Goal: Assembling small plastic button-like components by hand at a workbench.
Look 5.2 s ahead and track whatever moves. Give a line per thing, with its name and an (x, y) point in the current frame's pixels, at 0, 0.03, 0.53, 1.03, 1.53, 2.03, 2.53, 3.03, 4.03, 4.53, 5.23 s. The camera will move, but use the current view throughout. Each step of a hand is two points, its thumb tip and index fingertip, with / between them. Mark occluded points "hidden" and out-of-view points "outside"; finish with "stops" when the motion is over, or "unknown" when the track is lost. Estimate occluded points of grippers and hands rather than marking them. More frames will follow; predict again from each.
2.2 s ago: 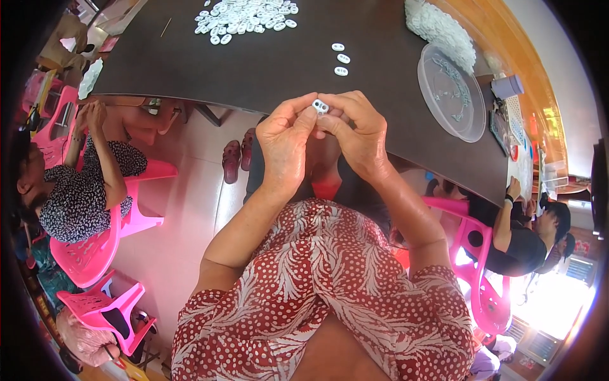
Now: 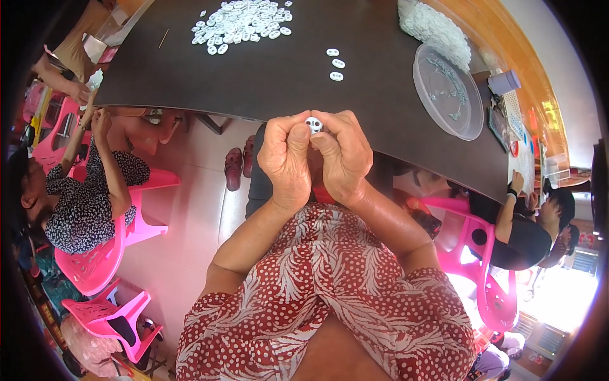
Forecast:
white oval two-hole plastic toggle: (314, 124) (314, 124) (314, 121) (316, 110) (343, 102) hidden hidden hidden hidden hidden hidden
pile of white plastic pieces: (242, 22) (242, 22) (242, 22) (242, 22) (242, 22) (242, 22) (242, 22) (242, 22) (248, 24) (266, 26) (294, 42)
left hand: (304, 127)/(306, 119) (303, 127)/(306, 120) (303, 121)/(304, 119) (306, 107)/(307, 108) (330, 105)/(331, 92) (309, 103)/(314, 94) (311, 92)/(314, 85) (335, 86)/(336, 70) (221, 16)/(208, 9) (268, 22)/(254, 13) outside
right hand: (312, 135)/(320, 115) (311, 135)/(320, 115) (311, 131)/(318, 113) (319, 113)/(317, 104) (346, 109)/(346, 95) (449, 37)/(452, 29) (455, 5)/(459, 4) (434, 70)/(431, 66) (355, 62)/(361, 49) (324, 38)/(329, 31) (346, 31)/(346, 29)

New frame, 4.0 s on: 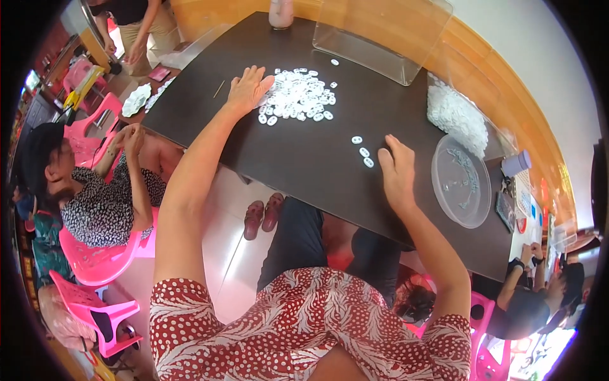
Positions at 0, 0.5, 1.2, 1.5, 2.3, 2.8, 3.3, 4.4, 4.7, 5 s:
pile of white plastic pieces: (296, 94) (312, 103) (334, 123) (332, 129) (337, 131) (337, 132) (341, 132) (346, 127) (338, 124) (338, 124)
left hand: (274, 81)/(262, 68) (315, 101)/(303, 86) (325, 78)/(318, 64) (345, 69)/(340, 61) (328, 97)/(333, 79) (312, 82)/(309, 68) (341, 100)/(346, 86) (339, 114)/(330, 90) (308, 114)/(307, 104) (301, 153)/(303, 144)
right hand: (383, 154)/(390, 140) (360, 127)/(366, 118) (380, 122)/(380, 117) (380, 124)/(378, 119) (387, 123)/(382, 118) (384, 122)/(380, 118) (385, 123)/(382, 120) (384, 118)/(380, 114) (382, 118)/(378, 116) (391, 126)/(388, 122)

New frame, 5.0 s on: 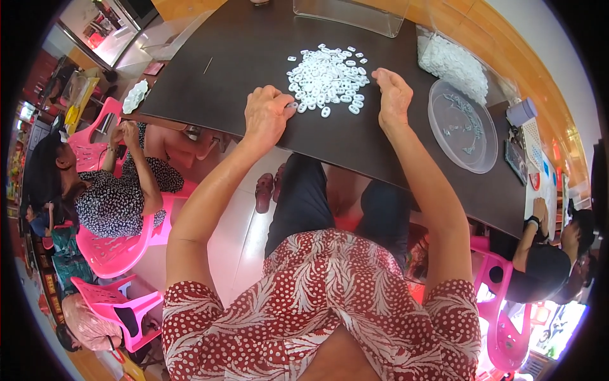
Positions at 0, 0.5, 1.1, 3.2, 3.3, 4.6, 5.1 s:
left hand: (292, 109)/(292, 100) (287, 102)/(293, 96) (282, 60)/(283, 58) (373, 159)/(373, 156) stops
right hand: (378, 73)/(376, 70) (373, 107)/(369, 102) (367, 110)/(363, 105) (439, 119)/(438, 116) (440, 118)/(440, 116) (438, 134)/(442, 135) (436, 140)/(442, 138)

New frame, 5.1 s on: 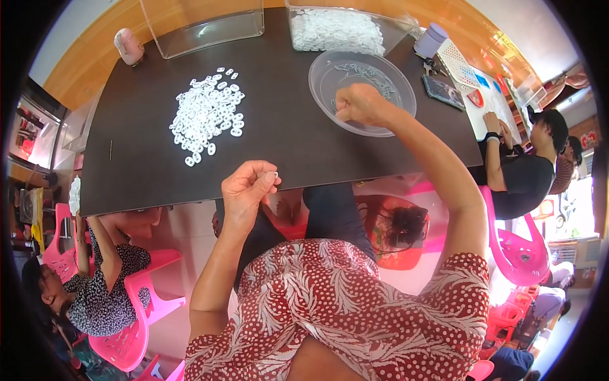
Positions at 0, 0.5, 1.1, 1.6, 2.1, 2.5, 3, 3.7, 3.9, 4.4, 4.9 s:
small white plastic insert: (274, 175) (274, 175) (273, 176) (274, 177) (274, 175) (274, 179) (274, 192) hidden hidden hidden (326, 110)
right hand: (341, 115)/(346, 110) (358, 106)/(357, 107) (355, 105)/(359, 108) (356, 104)/(358, 103) (352, 107)/(355, 107) (359, 101)/(362, 100) (352, 103)/(358, 103) (361, 98)/(361, 101) (362, 94)/(362, 98) (368, 77)/(364, 81) (335, 103)/(337, 103)

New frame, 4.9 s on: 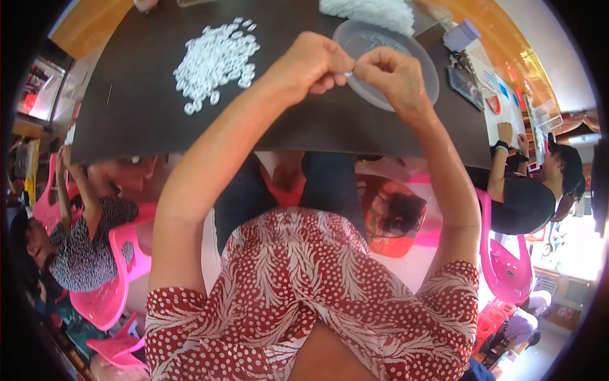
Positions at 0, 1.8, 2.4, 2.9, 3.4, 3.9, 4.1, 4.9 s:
small white plastic insert: (348, 73) (238, 144) (237, 144) (238, 144) (234, 140) (212, 131) (212, 133) (221, 124)
small metal spring: hidden (245, 140) (245, 143) (243, 144) (237, 137) (218, 128) (218, 128) (225, 118)
left hand: (353, 64)/(349, 69) (237, 144)/(239, 134) (238, 147)/(237, 139) (238, 144)/(238, 137) (236, 142)/(236, 136) (209, 131)/(213, 123) (209, 133)/(213, 125) (218, 124)/(222, 115)
right hand: (360, 68)/(361, 69) (257, 142)/(256, 141) (253, 142)/(253, 143) (250, 143)/(252, 145) (243, 139)/(245, 141) (257, 92)/(256, 87) (264, 82)/(261, 78) (260, 90)/(261, 85)

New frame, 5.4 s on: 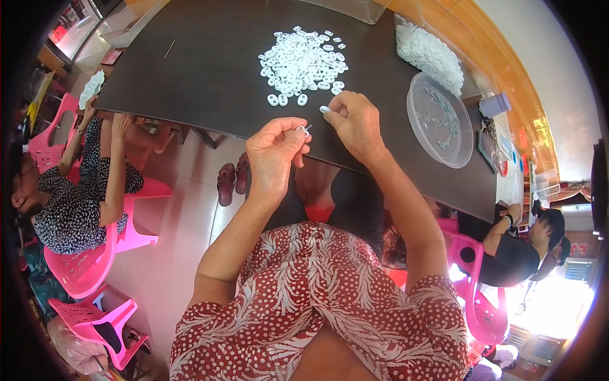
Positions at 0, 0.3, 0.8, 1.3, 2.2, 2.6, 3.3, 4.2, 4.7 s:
white oval two-hole plastic shell: (325, 110) (327, 118) (321, 124) (317, 124) (317, 126) (314, 129) (306, 131) (316, 132) (310, 135)
right hand: (329, 113)/(335, 108) (334, 121)/(332, 112) (330, 123)/(327, 116) (323, 124)/(322, 116) (325, 124)/(323, 118) (323, 126)/(321, 121) (316, 132)/(313, 128) (319, 145)/(322, 129) (311, 148)/(318, 132)

